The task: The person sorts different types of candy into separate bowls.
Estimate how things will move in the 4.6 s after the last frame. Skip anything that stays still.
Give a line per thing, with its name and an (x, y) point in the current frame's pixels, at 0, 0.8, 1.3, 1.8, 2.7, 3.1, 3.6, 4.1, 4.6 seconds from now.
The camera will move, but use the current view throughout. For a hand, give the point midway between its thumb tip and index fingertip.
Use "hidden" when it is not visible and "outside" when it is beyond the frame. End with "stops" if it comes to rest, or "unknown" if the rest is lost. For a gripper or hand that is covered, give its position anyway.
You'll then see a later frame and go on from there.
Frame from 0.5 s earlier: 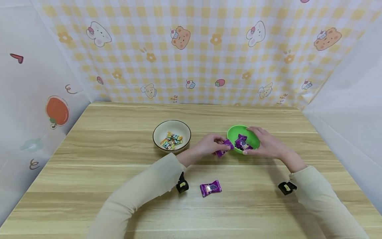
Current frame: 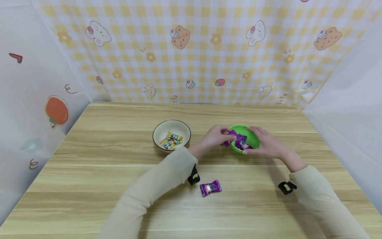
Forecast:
purple wrapped candy: (230, 138) (238, 142) (238, 142) (238, 142) (238, 142) (238, 142) (238, 142) (238, 142) hidden
purple wrapped candy: (210, 189) (210, 189) (210, 189) (210, 189) (210, 187) (210, 184) (214, 172) (225, 153) hidden
left hand: (234, 137) (235, 134) (223, 161) (213, 177) (212, 189) (212, 187) (217, 172) (228, 153) unknown

